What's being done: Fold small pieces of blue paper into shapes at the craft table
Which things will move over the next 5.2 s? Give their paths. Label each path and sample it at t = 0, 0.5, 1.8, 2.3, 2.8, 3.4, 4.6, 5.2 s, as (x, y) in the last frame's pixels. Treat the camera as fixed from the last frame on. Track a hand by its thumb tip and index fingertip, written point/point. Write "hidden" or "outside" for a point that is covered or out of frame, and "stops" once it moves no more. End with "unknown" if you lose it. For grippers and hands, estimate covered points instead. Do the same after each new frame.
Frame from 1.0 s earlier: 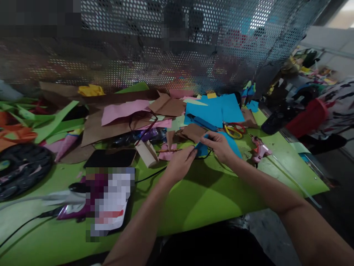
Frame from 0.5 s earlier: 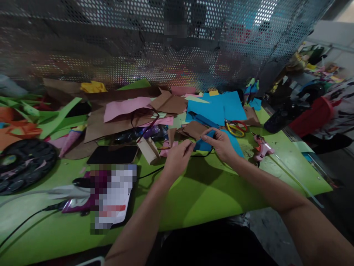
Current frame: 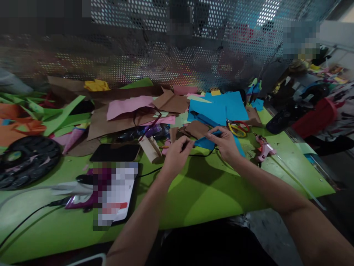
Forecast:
small folded blue paper triangle: (205, 141) (203, 141) (205, 144) (203, 137) (200, 135) (182, 166) (160, 171) (160, 171)
left hand: (193, 141)/(190, 149) (193, 140)/(190, 150) (197, 144)/(191, 152) (196, 142)/(191, 149) (191, 140)/(188, 147) (167, 129)/(169, 140) (198, 144)/(194, 153) (203, 148)/(198, 157)
right hand: (205, 134)/(208, 136) (206, 135)/(208, 136) (207, 135)/(209, 136) (196, 148)/(200, 151) (203, 138)/(207, 145) (192, 165)/(197, 169) (217, 116)/(216, 107) (213, 120)/(213, 110)

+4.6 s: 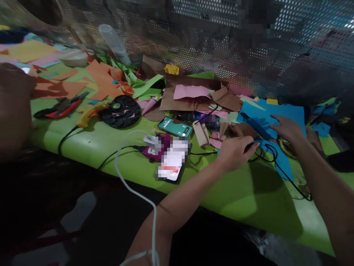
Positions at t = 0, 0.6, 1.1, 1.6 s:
left hand: (260, 144)/(248, 151) (265, 149)/(252, 155) stops
right hand: (269, 124)/(271, 115) (261, 127)/(264, 118) (263, 126)/(267, 119) (264, 126)/(266, 120)

